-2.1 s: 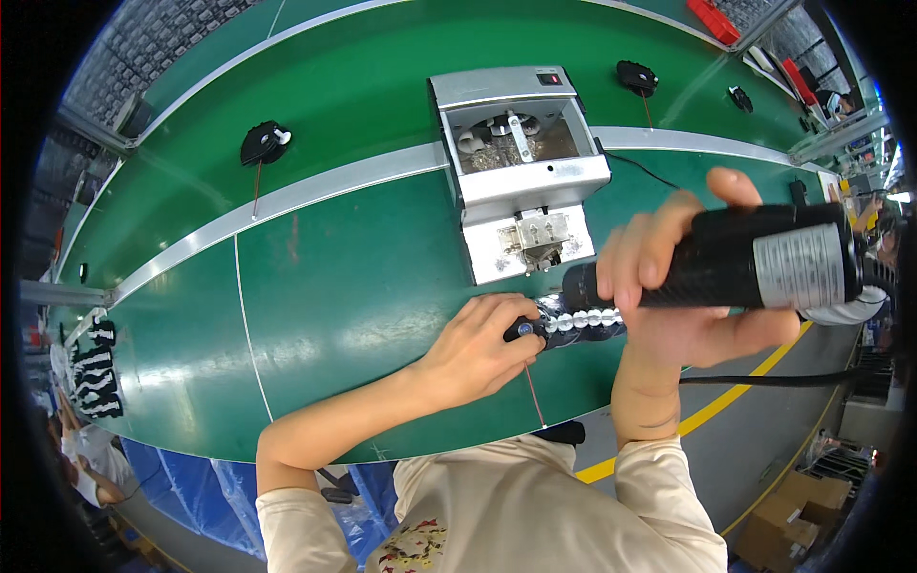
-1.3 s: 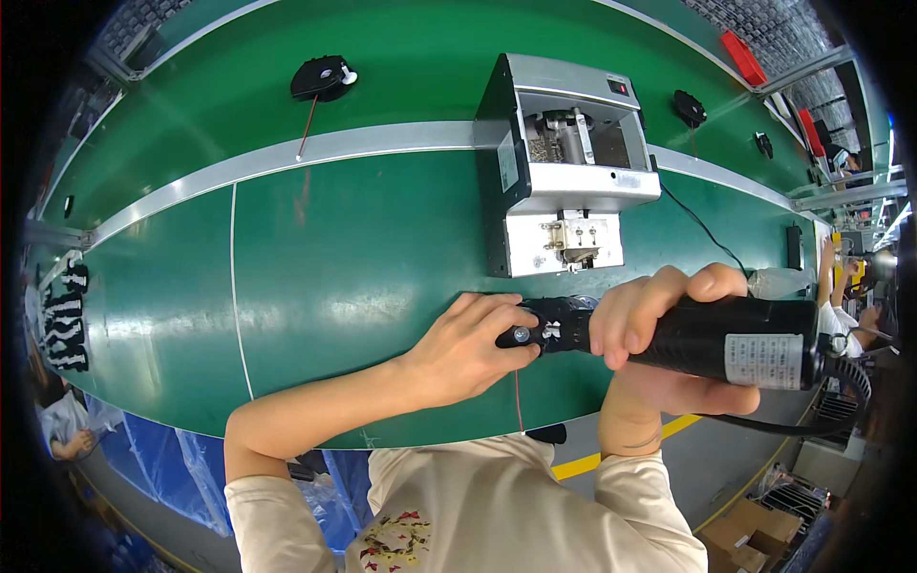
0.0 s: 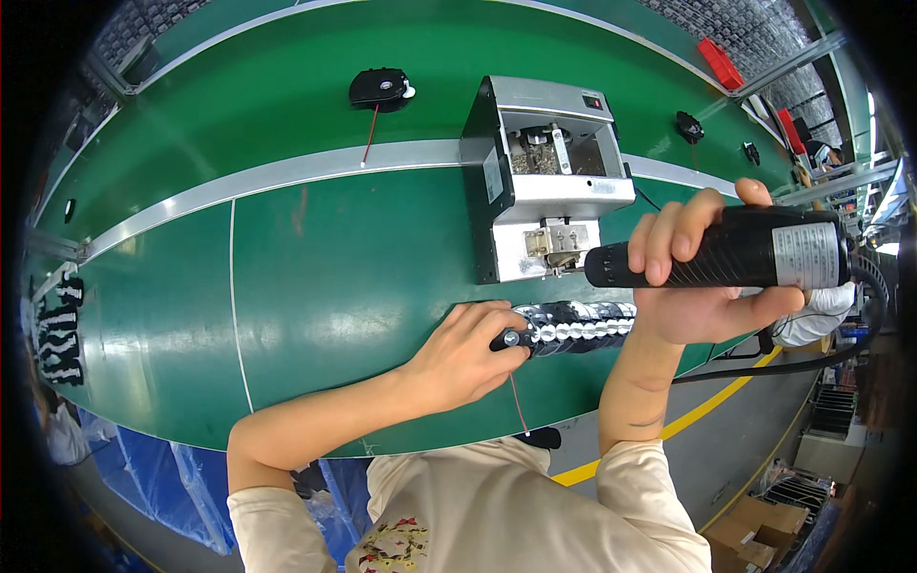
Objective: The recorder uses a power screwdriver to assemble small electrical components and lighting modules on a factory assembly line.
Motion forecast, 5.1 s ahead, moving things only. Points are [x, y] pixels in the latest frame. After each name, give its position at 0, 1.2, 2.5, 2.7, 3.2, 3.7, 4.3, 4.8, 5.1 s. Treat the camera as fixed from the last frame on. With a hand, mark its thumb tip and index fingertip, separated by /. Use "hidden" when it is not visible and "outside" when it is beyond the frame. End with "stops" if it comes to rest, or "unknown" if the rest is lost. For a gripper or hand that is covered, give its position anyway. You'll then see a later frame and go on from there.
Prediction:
black electric screwdriver: [724, 251] [627, 383] [640, 310] [701, 313] [765, 291] [775, 181] [733, 251] [699, 206] [694, 243]
black light module with red wire: [507, 337] [507, 341] [507, 356] [467, 346] [433, 99] stops
left hand: [508, 369]/[521, 355] [502, 370]/[515, 360] [494, 388]/[512, 362] [439, 368]/[474, 337] [290, 143]/[267, 112] [286, 188]/[274, 174] [385, 353]/[380, 314] [398, 310]/[391, 278] [357, 266]/[350, 245]
right hand: [805, 318]/[749, 162] [663, 472]/[622, 339] [623, 339]/[646, 255] [706, 354]/[730, 253] [808, 335]/[822, 224] [822, 188]/[807, 125] [695, 226]/[711, 200] [637, 233]/[690, 188] [594, 284]/[708, 257]

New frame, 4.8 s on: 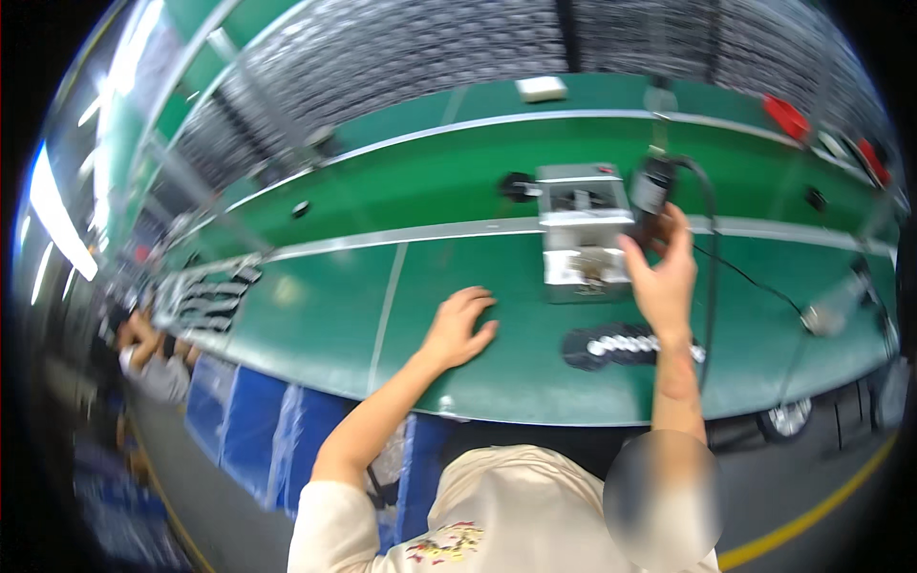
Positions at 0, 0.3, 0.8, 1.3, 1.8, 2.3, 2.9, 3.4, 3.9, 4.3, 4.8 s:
black electric screwdriver: [649, 203] [641, 230] stops
row of black and white discs: hidden [240, 281] [240, 281] [240, 281] [240, 281] [245, 281] [264, 283] stops
short stack of black and white discs: hidden hidden [227, 277] [227, 277] [227, 277] [227, 277] [227, 277] [232, 278] [240, 281] [250, 282] [275, 287]
left hand: [491, 324]/[490, 301] [470, 295]/[467, 281] [445, 261]/[442, 251] [272, 297]/[274, 305] [244, 307]/[256, 313] [247, 304]/[257, 310] [249, 304]/[257, 311] [242, 294]/[254, 299] [243, 292]/[254, 298] [241, 294]/[252, 299] [256, 288]/[255, 285]
right hand: [624, 241]/[661, 201] [598, 280]/[667, 237] [474, 385]/[463, 373] [355, 339]/[346, 316] [261, 302]/[261, 274] [256, 292]/[259, 270] [276, 293]/[278, 269] [239, 275]/[237, 267] [245, 277]/[245, 272] [258, 280]/[259, 273] [288, 286]/[287, 277]

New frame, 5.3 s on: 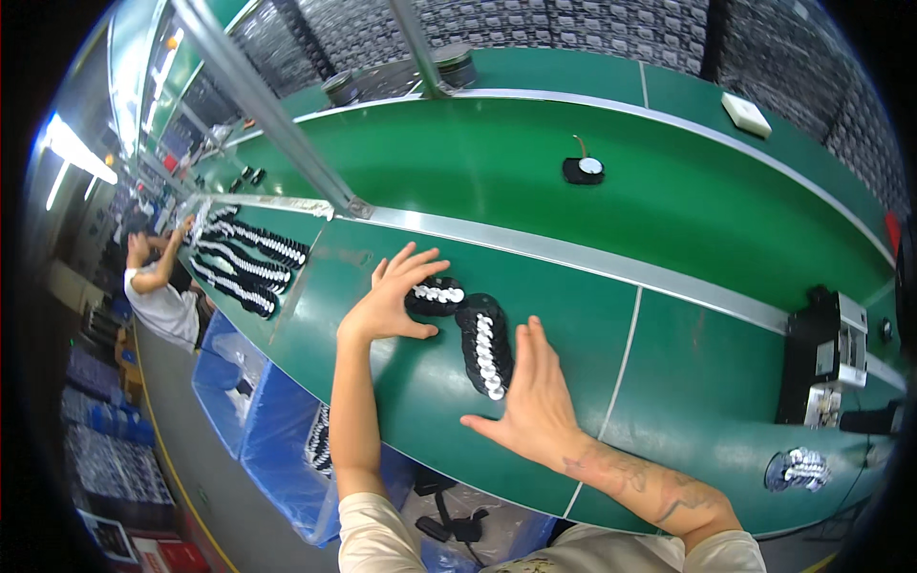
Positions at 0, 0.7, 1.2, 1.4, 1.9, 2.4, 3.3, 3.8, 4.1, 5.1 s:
black electric screwdriver: [874, 421] [874, 421] [874, 421] [874, 421] [874, 421] [874, 421] [874, 421] [874, 421] [874, 421] [884, 403]
black light module with red wire: [583, 169] [583, 169] [583, 169] [583, 169] [583, 169] [583, 169] [583, 169] [583, 169] [673, 204] [617, 399]
row of black and white discs: [797, 468] [797, 468] [797, 468] [797, 468] [797, 468] [797, 468] [821, 470] [837, 462] stops
row of black and white discs: [486, 347] [536, 350] [578, 367] [613, 390] [692, 446] [736, 461] [776, 467] [798, 465] stops
short stack of black and white discs: [434, 295] [479, 320] [530, 346] [569, 369] [644, 409] [703, 439] [739, 459] [789, 461] stops
left hand: [429, 333]/[445, 266] [462, 339]/[488, 299] [507, 370]/[542, 325] [551, 395]/[585, 345] [675, 470]/[725, 422] [742, 486]/[773, 448] [723, 479]/[756, 433] [721, 361]/[727, 331] [707, 236]/[709, 196] [702, 408]/[707, 398]
right hand: [474, 411]/[526, 326] [572, 392]/[598, 319] [616, 408]/[645, 334] [652, 428]/[679, 355] [728, 511]/[754, 461] [810, 506]/[840, 465] [826, 483]/[839, 452] [859, 477]/[864, 463] [776, 553]/[799, 505] unknown

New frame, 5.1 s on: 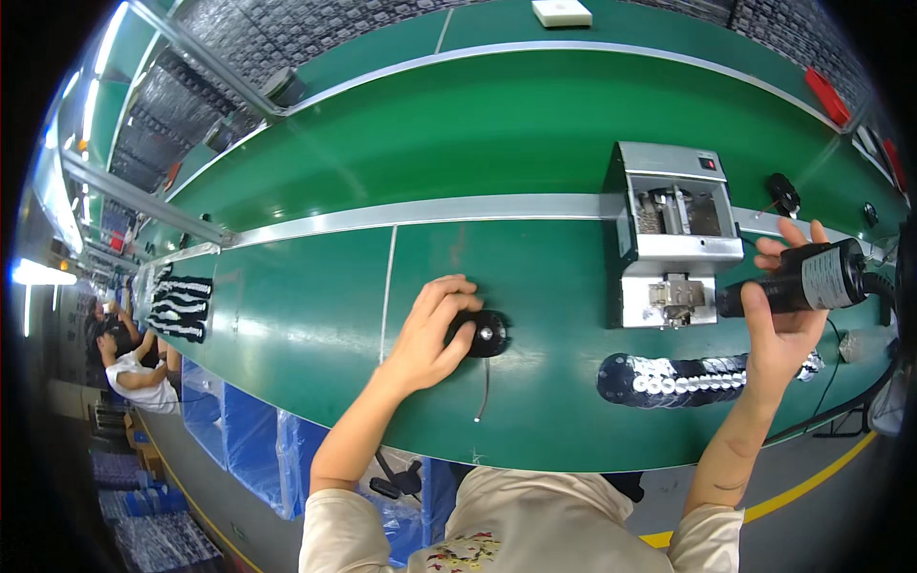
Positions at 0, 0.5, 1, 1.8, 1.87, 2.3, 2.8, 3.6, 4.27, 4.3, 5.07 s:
black electric screwdriver: [795, 284] [797, 320] [796, 340] [799, 354] [800, 344] [783, 292] [756, 360] [699, 404] [789, 316] [788, 314] [745, 382]
black light module with red wire: [480, 332] [567, 386] [600, 387] [608, 388] [606, 390] [610, 391] [609, 387] [608, 380] stops
left hand: [474, 327]/[475, 316] [574, 408]/[587, 402] [588, 412]/[619, 400] [608, 412]/[614, 407] [607, 415]/[612, 410] [606, 417]/[616, 410] stops
right hand: [744, 286]/[808, 221] [750, 309]/[789, 256] [750, 336]/[791, 275] [825, 413]/[835, 251] [831, 393]/[833, 240] [819, 294]/[796, 197] [774, 419]/[790, 315] [648, 457]/[693, 378] [835, 346]/[829, 234] [837, 336]/[826, 225] [766, 435]/[788, 339]

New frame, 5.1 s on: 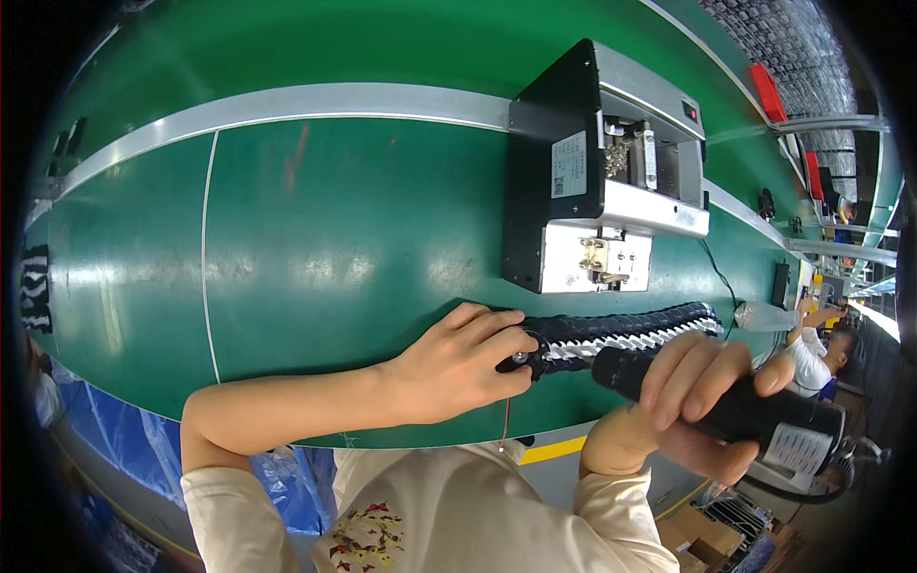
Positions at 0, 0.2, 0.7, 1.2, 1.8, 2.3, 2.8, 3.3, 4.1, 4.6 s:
black electric screwdriver: [716, 401] [690, 424] [634, 467] [641, 468] [758, 404] [753, 383] [733, 300] [713, 273] [722, 329] [757, 313]
black light module with red wire: [516, 355] [514, 353] [513, 352] [517, 355] [437, 179] outside stops
black light module with red wire: [76, 136] [76, 136] [76, 136] [76, 136] [76, 136] [76, 136] [76, 136] [76, 136] [134, 44] [491, 349]
left hand: [504, 381]/[522, 373] [502, 384]/[516, 376] [503, 388]/[519, 374] [498, 401]/[521, 378] [349, 206]/[346, 137] [339, 191]/[336, 127] [369, 211]/[376, 183] [343, 182]/[338, 155] [172, 63]/[178, 80] [402, 308]/[399, 295]
right hand: [743, 473]/[775, 371] [697, 496]/[732, 396] [590, 544]/[649, 474] [609, 536]/[641, 467] [767, 472]/[805, 387] [763, 455]/[803, 343] [671, 299]/[719, 240] [664, 283]/[712, 227] [695, 358]/[734, 263] [695, 322]/[753, 232]

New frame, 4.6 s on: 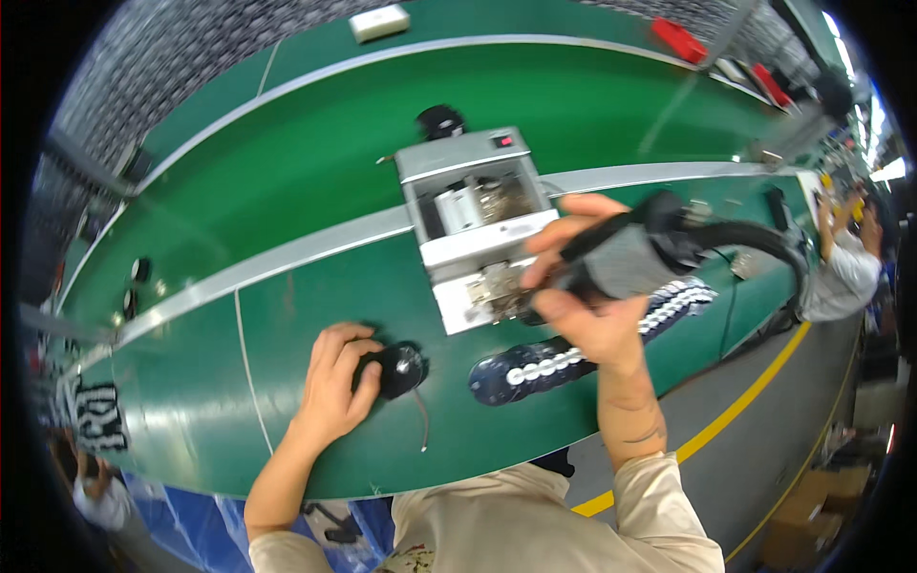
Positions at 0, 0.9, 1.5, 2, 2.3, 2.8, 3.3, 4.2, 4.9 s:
black electric screwdriver: [609, 261] [629, 293] [615, 319] [617, 284] [586, 260] [569, 356] [542, 373] [594, 283] [576, 300]
black light module with red wire: [391, 370] [482, 381] [481, 380] [480, 385] [479, 387] [477, 388] stops
left hand: [383, 374]/[376, 365] [477, 413]/[502, 398] [490, 415]/[501, 399] [493, 417]/[497, 401] [494, 419]/[499, 405] [491, 416]/[495, 406] stops
right hand: [533, 301]/[564, 200] [584, 352]/[578, 212] [637, 377]/[610, 201] [668, 333]/[616, 185] [604, 273]/[563, 171] [604, 428]/[590, 308] [547, 416]/[548, 331] [668, 300]/[614, 147] [629, 343]/[596, 199]

